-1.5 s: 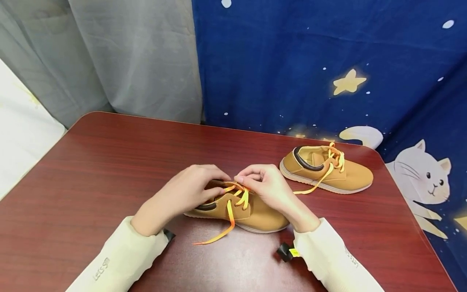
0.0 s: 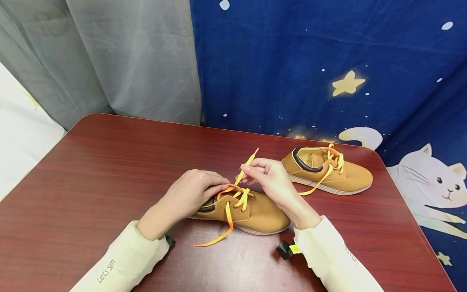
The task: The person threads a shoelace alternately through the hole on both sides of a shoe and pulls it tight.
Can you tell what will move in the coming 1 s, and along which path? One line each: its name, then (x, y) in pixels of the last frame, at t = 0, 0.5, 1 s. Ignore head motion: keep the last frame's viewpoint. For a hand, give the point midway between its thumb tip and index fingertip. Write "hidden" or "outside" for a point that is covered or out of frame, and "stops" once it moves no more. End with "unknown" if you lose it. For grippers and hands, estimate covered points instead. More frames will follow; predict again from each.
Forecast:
right hand: (238, 170) (250, 151) (250, 144)

